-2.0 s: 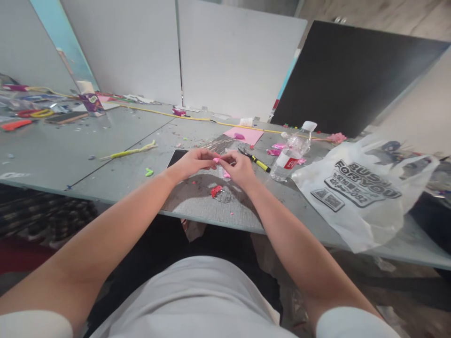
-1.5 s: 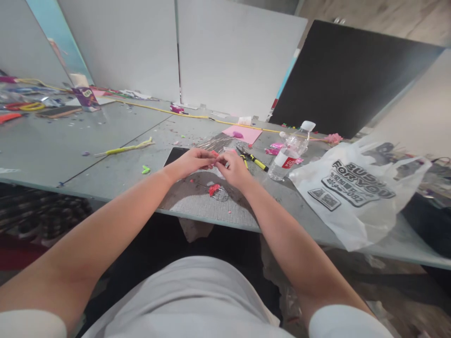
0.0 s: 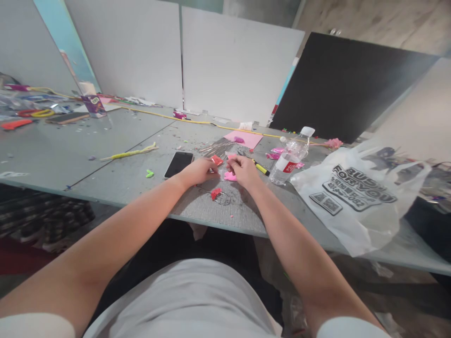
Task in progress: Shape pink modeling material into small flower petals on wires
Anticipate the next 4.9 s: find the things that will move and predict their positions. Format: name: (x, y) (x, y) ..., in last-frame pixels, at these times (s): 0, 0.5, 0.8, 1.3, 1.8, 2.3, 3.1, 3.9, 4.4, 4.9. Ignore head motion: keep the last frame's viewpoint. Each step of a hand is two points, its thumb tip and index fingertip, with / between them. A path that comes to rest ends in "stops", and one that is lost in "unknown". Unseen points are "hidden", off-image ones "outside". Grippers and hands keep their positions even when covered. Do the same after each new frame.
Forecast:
left hand: (218, 176)/(217, 176) (220, 164)/(218, 165) (222, 169)/(216, 173) (219, 169)/(215, 173) (221, 169)/(217, 174) (217, 179)/(212, 180) (218, 172)/(216, 175) (221, 169)/(216, 173) (221, 169)/(216, 172) (220, 172)/(217, 175)
right hand: (226, 159)/(227, 165) (225, 162)/(223, 161) (218, 166)/(218, 168) (217, 167)/(214, 168) (218, 168)/(217, 171) (216, 177)/(219, 174) (214, 169)/(214, 170) (220, 165)/(219, 162) (219, 161)/(222, 168) (214, 167)/(217, 171)

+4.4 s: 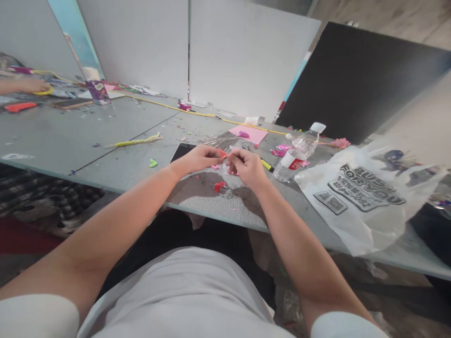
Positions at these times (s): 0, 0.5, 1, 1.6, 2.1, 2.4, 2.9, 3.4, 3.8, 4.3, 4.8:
small pink clay flower bud: (234, 209) (234, 209) (234, 209) (234, 209) (234, 209) (234, 209) (231, 206) (228, 201) (223, 194) (238, 239) (238, 242)
pink clay petal: hidden hidden hidden hidden (235, 168) (273, 172) (258, 172) (255, 169) (249, 191) (244, 233) (248, 242)
left hand: (226, 162)/(220, 166) (225, 166)/(221, 168) (224, 162)/(221, 167) (221, 173)/(216, 174) (226, 157)/(220, 162) (225, 190)/(225, 191) (232, 209)/(229, 211) (235, 206)/(234, 211) (221, 195)/(227, 195) (240, 237)/(247, 241) (239, 240)/(245, 244)
right hand: (225, 154)/(227, 162) (219, 160)/(222, 164) (222, 161)/(220, 163) (221, 175)/(226, 164) (230, 164)/(231, 160) (271, 175)/(241, 165) (252, 172)/(235, 167) (247, 171)/(233, 167) (241, 196)/(230, 178) (234, 248)/(241, 224) (237, 252)/(244, 224)

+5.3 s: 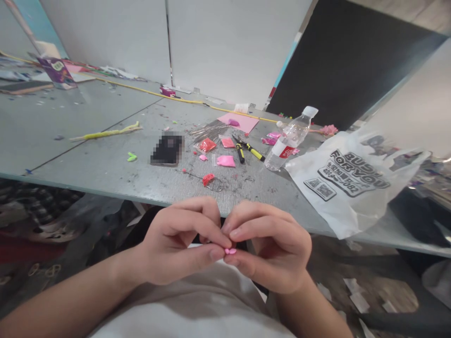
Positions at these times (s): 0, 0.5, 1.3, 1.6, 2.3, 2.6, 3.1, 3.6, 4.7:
small pink clay flower bud: (227, 252) (227, 254) (228, 268) (226, 275) (224, 219) (216, 208) (208, 197) stops
pink clay petal: (233, 251) (230, 255) (228, 268) (226, 275) (224, 219) (216, 208) (208, 197) stops
left hand: (229, 256)/(232, 255) (226, 258)/(236, 258) (228, 291)/(251, 274) (230, 285)/(245, 280) (223, 221)/(229, 222) (209, 195)/(213, 197) (204, 195)/(208, 196) (204, 159)/(200, 159) (212, 154)/(214, 151)
right hand: (223, 262)/(229, 242) (225, 262)/(229, 247) (217, 283)/(228, 248) (217, 292)/(227, 246) (231, 217)/(238, 211) (237, 190)/(238, 195) (227, 178)/(228, 182) (219, 152)/(215, 152) (211, 153)/(212, 154)

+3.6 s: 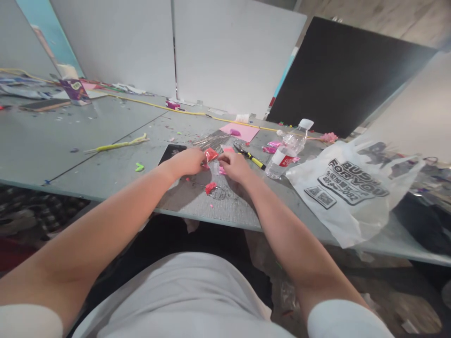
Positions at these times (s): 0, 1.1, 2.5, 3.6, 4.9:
small lump of pink clay: hidden (212, 161) (206, 170) hidden hidden
left hand: (206, 168)/(202, 168) (214, 164)/(216, 160) (217, 160)/(212, 167) (209, 173)/(204, 172) (214, 161)/(215, 159)

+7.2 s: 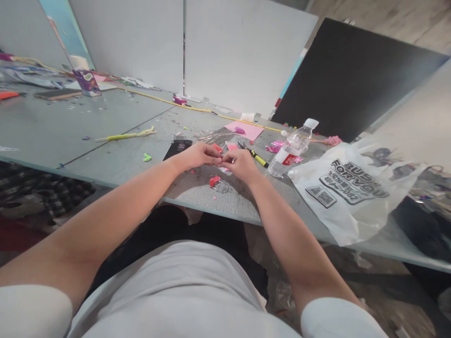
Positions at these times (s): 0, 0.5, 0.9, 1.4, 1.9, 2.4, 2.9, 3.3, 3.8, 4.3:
left hand: (222, 163)/(222, 163) (220, 158)/(222, 157) (216, 161)/(217, 159) (214, 154)/(220, 154) (216, 160)/(208, 152) (211, 154)/(212, 151) (219, 152)/(203, 159) (216, 159)/(213, 154) (215, 154)/(216, 155) (213, 144)/(213, 153)
right hand: (215, 164)/(221, 167) (224, 156)/(221, 156) (225, 155)/(226, 154) (226, 155)/(224, 153) (222, 154)/(227, 157) (227, 157)/(226, 156) stops

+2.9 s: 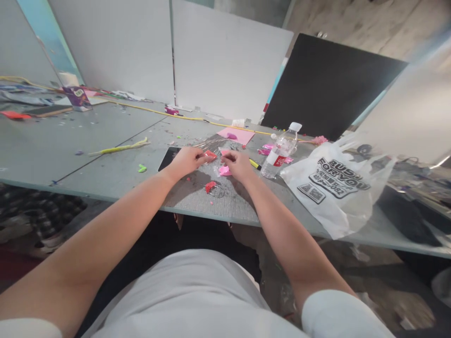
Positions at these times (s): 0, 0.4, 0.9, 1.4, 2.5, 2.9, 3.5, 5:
left hand: (213, 159)/(198, 166) (211, 165)/(208, 161) (209, 160)/(210, 162) (207, 151)/(208, 160) (212, 165)/(203, 171) unknown
right hand: (222, 160)/(221, 161) (219, 161)/(224, 162) (220, 161)/(222, 162) (222, 161)/(221, 162) (221, 162)/(219, 165) (220, 164)/(219, 165) (221, 162)/(219, 163) (219, 204)/(209, 194)

